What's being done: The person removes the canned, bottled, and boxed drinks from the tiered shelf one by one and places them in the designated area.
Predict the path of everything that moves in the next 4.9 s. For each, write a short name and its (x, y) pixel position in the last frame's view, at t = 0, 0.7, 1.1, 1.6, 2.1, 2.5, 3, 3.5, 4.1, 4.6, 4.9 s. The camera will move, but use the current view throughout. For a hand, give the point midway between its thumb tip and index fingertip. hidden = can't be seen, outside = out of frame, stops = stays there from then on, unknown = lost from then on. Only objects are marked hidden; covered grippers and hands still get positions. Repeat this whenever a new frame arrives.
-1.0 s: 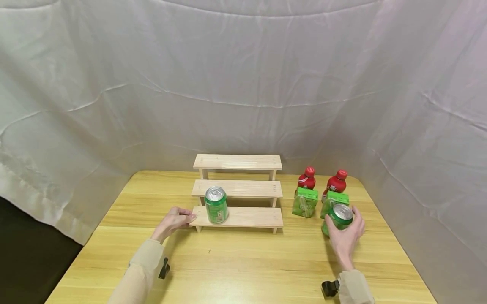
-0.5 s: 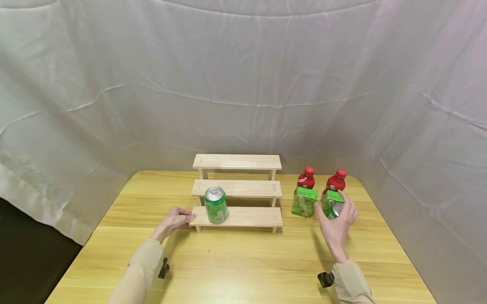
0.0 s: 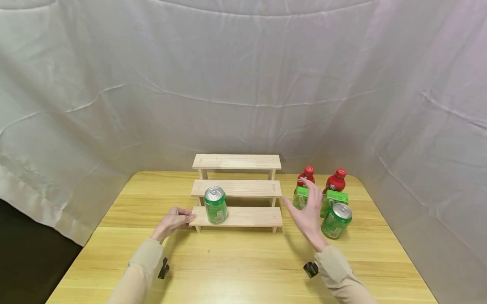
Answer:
green soda can: (216, 205) (216, 205) (216, 205) (216, 205) (216, 205) (218, 205) (233, 204) (258, 204) (286, 203) (300, 207) (302, 212)
right hand: (293, 188) (241, 191) (225, 192) (214, 194) (212, 194) (214, 194) (231, 192) (257, 192) (287, 191) (301, 195) (303, 200)

